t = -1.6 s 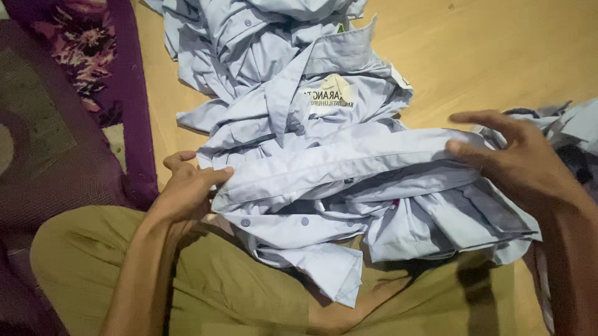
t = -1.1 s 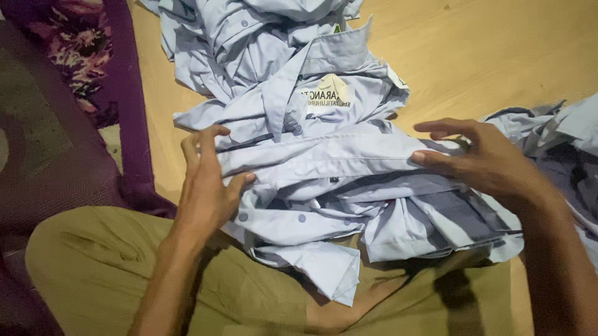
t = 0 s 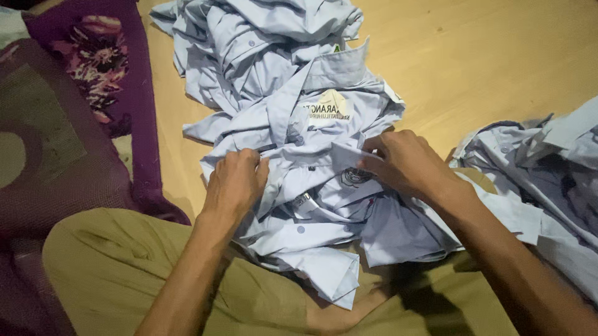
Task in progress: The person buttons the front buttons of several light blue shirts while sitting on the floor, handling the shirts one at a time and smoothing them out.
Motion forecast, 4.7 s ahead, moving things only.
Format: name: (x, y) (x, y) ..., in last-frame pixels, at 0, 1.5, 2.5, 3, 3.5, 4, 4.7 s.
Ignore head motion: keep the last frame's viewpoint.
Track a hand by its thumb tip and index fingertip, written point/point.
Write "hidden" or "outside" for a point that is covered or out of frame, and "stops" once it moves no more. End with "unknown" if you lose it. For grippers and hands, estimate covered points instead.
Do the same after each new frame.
left hand: (267, 163)/(256, 170) (308, 162)/(306, 153) (268, 192)/(257, 193) (260, 208)/(251, 202) (250, 180)/(237, 184) (268, 182)/(247, 193) (275, 189)/(259, 190)
right hand: (361, 162)/(361, 159) (342, 170)/(351, 144) (395, 170)/(401, 166) (406, 174)/(414, 173) (402, 162)/(407, 162) (375, 163)/(368, 164) (377, 135)/(393, 140)

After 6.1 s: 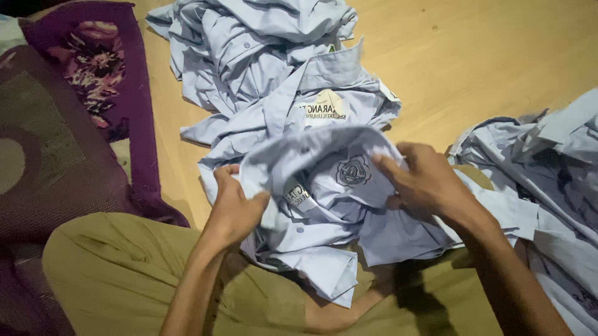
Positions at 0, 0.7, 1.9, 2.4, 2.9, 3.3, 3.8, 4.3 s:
left hand: (267, 197)/(241, 172) (272, 173)/(260, 182) (312, 166)/(314, 141) (322, 150)/(314, 146) (327, 161)/(316, 156) (326, 155)/(314, 147) (319, 156)/(306, 163) (315, 143)/(322, 152)
right hand: (371, 165)/(380, 176) (362, 143)/(362, 138) (331, 138)/(325, 146) (328, 144)/(333, 140) (339, 140)/(350, 130) (344, 137)/(351, 137) (327, 155)/(327, 163) (329, 139)/(328, 152)

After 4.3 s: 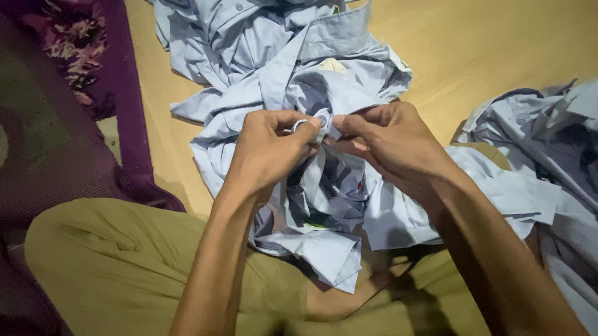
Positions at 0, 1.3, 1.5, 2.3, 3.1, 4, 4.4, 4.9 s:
light blue button-up shirt: (346, 182) (348, 189) (350, 191) (347, 189) (342, 195) (348, 194) stops
left hand: (318, 121)/(325, 132) (324, 157)/(321, 157) (323, 159)/(321, 161) (323, 155)/(326, 160) (316, 154)/(301, 100) (326, 166)/(329, 152) (334, 165)/(328, 159) (341, 165)/(332, 163)
right hand: (333, 117)/(333, 132) (338, 155)/(334, 158) (340, 162)/(337, 161) (328, 158)/(342, 153) (336, 163)/(344, 168) (342, 159)/(341, 162) (340, 162)/(346, 163) (347, 156)/(352, 162)

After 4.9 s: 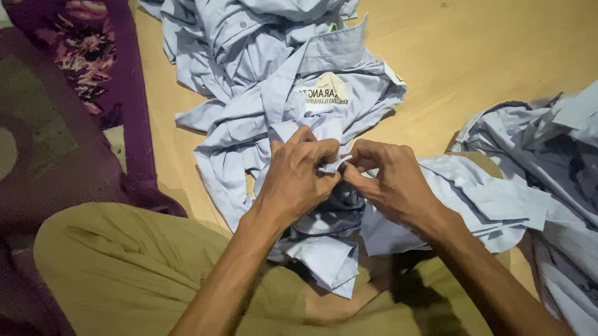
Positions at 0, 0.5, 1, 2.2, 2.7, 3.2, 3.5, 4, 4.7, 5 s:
light blue button-up shirt: (344, 199) (347, 199) (345, 201) (343, 193) (342, 194) (338, 196) (335, 189) (335, 196) stops
left hand: (337, 171)/(328, 169) (336, 183)/(336, 171) (322, 174)/(328, 159) (320, 141)/(309, 138) (321, 139)/(305, 163) (299, 109)/(295, 127) (270, 99)/(240, 89) (299, 169)/(295, 162) (291, 167)/(285, 165) (287, 157)/(285, 159)
right hand: (343, 163)/(348, 169) (341, 154)/(345, 163) (344, 157)/(338, 155) (337, 135)/(335, 138) (324, 140)/(326, 141) (316, 154)/(326, 137) (323, 145)/(321, 141) (326, 175)/(333, 166) (315, 164)/(337, 145) (335, 148)/(338, 153)

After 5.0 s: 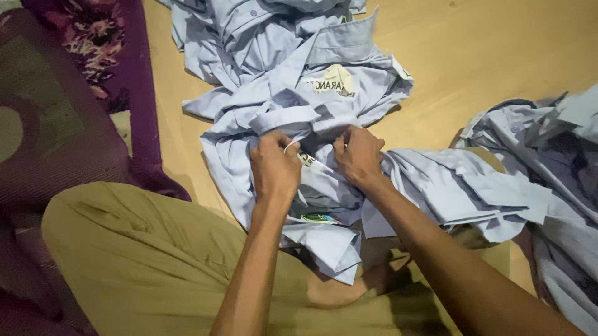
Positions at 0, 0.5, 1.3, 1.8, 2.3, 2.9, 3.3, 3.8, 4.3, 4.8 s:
left hand: (293, 145)/(292, 147) (320, 171)/(306, 164) (281, 149)/(262, 134) (288, 159)/(282, 139) (285, 153)/(286, 149) (292, 172)/(292, 165) (304, 165)/(301, 173) (311, 154)/(313, 154) (324, 140)/(322, 145) (320, 146)/(326, 153)
right hand: (340, 139)/(343, 144) (347, 144)/(349, 144) (361, 147)/(382, 131) (330, 154)/(353, 139) (350, 161)/(353, 169) (352, 145)/(349, 127) (333, 147)/(337, 156) (339, 153)/(338, 145) (328, 136)/(330, 141) (343, 140)/(339, 146)

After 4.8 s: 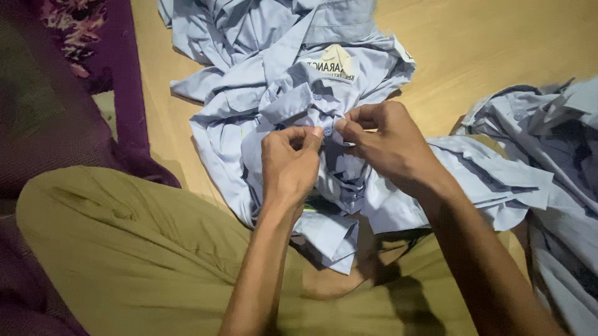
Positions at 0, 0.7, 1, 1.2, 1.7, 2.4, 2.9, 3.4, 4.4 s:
right hand: (342, 124)/(337, 131) (336, 132)/(333, 132) (335, 138)/(335, 135) (330, 143)/(329, 129) (334, 131)/(330, 136) (337, 137)/(333, 132) (334, 143)/(336, 139) (327, 141)/(333, 140) (328, 131)/(333, 139)

